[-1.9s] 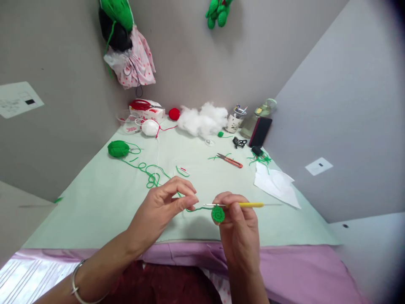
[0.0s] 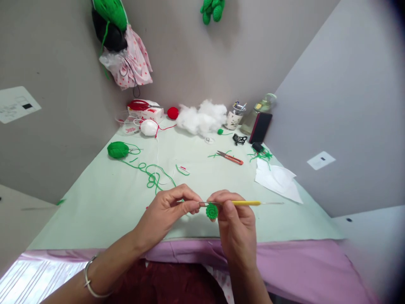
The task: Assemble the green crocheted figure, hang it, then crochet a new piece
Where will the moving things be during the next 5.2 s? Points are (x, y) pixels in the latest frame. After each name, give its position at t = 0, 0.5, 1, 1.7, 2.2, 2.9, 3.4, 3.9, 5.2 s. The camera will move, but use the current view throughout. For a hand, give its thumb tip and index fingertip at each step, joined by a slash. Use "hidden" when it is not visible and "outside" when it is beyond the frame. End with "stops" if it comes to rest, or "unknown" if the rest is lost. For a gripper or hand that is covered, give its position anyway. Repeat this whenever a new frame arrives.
yellow-handled crochet hook: (242, 203) (234, 200) (240, 199) (251, 218) (262, 205) (260, 213) (248, 210) (248, 201) (246, 201)
small green crochet piece: (212, 211) (214, 216) (218, 211) (212, 207) (227, 213) (219, 208) (210, 203) (206, 204) (205, 204)
left hand: (202, 201)/(203, 209) (203, 209)/(201, 219) (186, 184)/(184, 204) (209, 195)/(217, 186) (171, 161)/(175, 172) (215, 207)/(217, 203) (214, 199)/(212, 185) (207, 195)/(211, 186) (205, 197)/(206, 178)
right hand: (225, 198)/(216, 202) (225, 199)/(216, 207) (231, 195)/(221, 201) (228, 205)/(217, 205) (243, 198)/(230, 203) (238, 204)/(229, 204) (225, 201)/(218, 201) (234, 199)/(222, 203) (229, 197)/(219, 201)

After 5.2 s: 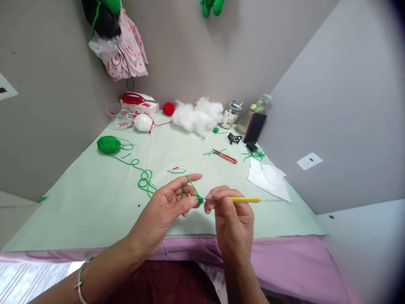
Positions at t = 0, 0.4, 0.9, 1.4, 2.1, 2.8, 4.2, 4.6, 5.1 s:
yellow-handled crochet hook: (240, 199) (221, 231) (235, 203) (243, 198) (241, 232) (234, 216) (217, 232) (235, 205) (245, 212)
left hand: (200, 195)/(201, 176) (202, 193)/(204, 180) (204, 194)/(205, 182) (199, 189)/(204, 182) (205, 196)/(202, 180) (204, 196)/(204, 184) (204, 196)/(204, 181) stops
right hand: (224, 195)/(213, 199) (207, 205)/(201, 197) (215, 196)/(208, 195) (229, 196)/(217, 197) (215, 214)/(206, 207) (205, 202)/(201, 202) (205, 205)/(199, 196) (214, 197)/(207, 196) (223, 204)/(210, 204)

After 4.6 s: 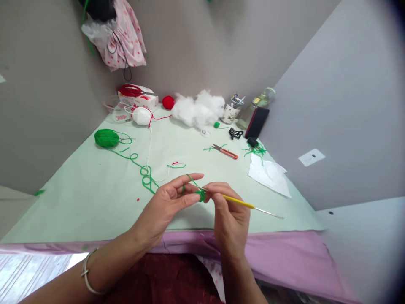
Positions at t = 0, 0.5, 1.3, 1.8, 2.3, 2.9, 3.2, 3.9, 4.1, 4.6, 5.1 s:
yellow-handled crochet hook: (235, 200) (245, 207) (212, 230) (237, 199) (247, 207) (238, 201) (241, 210) (246, 207) (226, 231) (237, 203) (233, 199)
left hand: (203, 193)/(204, 175) (199, 193)/(202, 176) (201, 190)/(203, 177) (203, 189)/(205, 178) (201, 190)/(202, 177) (206, 192)/(207, 177) (201, 188)/(206, 180) (200, 193)/(202, 177) (202, 194)/(200, 173) (205, 193)/(204, 176) (206, 194)/(208, 183)
right hand: (214, 191)/(207, 190) (223, 199)/(210, 199) (204, 203)/(196, 195) (217, 192)/(209, 191) (225, 200)/(212, 195) (217, 193)/(206, 192) (218, 198)/(209, 191) (225, 199)/(212, 196) (207, 207)/(198, 197) (215, 196)/(205, 193) (218, 192)/(209, 191)

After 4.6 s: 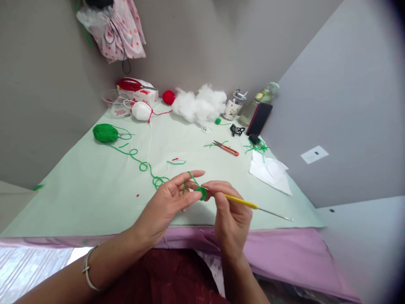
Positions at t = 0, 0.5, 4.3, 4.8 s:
yellow-handled crochet hook: (238, 200) (234, 196) (229, 196) (230, 198)
small green crochet piece: (202, 193) (203, 196) (217, 213) (217, 215)
left hand: (205, 189)/(204, 172) (206, 191)/(209, 180) (223, 173)/(216, 178) (259, 162)/(256, 162)
right hand: (215, 193)/(205, 189) (219, 189)/(209, 188) (223, 202)/(215, 209) (226, 197)/(216, 203)

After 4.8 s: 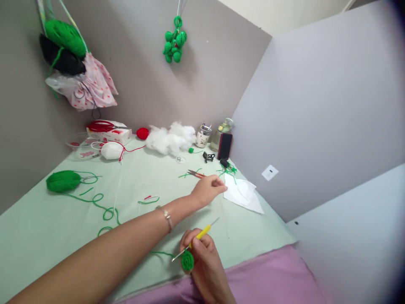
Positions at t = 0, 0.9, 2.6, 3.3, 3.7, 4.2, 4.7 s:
yellow-handled crochet hook: (199, 236) (206, 238) (213, 264) (189, 221) (190, 233) (191, 233) (191, 223)
small green crochet piece: (187, 261) (196, 266) outside (165, 240) (159, 247) (160, 238) (157, 239)
left hand: (226, 188)/(224, 188) (242, 189)/(239, 185) unknown
right hand: (195, 237)/(186, 245) (202, 242)/(193, 251) (200, 274)/(181, 289) (178, 218)/(168, 223) (174, 228)/(164, 229) (174, 229)/(166, 229) (183, 221)/(171, 228)

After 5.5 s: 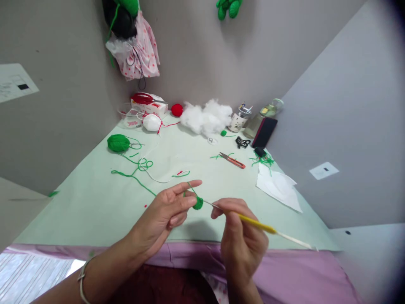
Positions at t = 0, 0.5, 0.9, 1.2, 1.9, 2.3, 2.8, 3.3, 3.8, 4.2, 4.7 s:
yellow-handled crochet hook: (252, 222) (254, 218) (246, 205) (257, 215) (219, 249) (242, 225) (241, 214) (252, 213) (256, 217) (226, 241) (245, 211)
small green crochet piece: (197, 203) (198, 199) (207, 205) (206, 206) (205, 205) (205, 206) (205, 205) (204, 208) (203, 203) (204, 204) (207, 206)
left hand: (202, 197)/(203, 184) (205, 197)/(208, 188) (209, 199)/(211, 187) (208, 201)/(209, 187) (207, 202)/(206, 183) (210, 203)/(209, 184) (209, 200)/(209, 188) (206, 199)/(209, 190) (206, 198)/(208, 187) (209, 200)/(211, 189) (210, 203)/(210, 187)
right hand: (225, 210)/(214, 205) (223, 208)/(216, 204) (230, 200)/(221, 201) (236, 210)/(224, 207) (210, 219)/(202, 211) (216, 211)/(208, 204) (221, 204)/(212, 201) (234, 208)/(221, 208) (230, 209)/(218, 205) (216, 215)/(208, 207) (224, 204)/(216, 202)

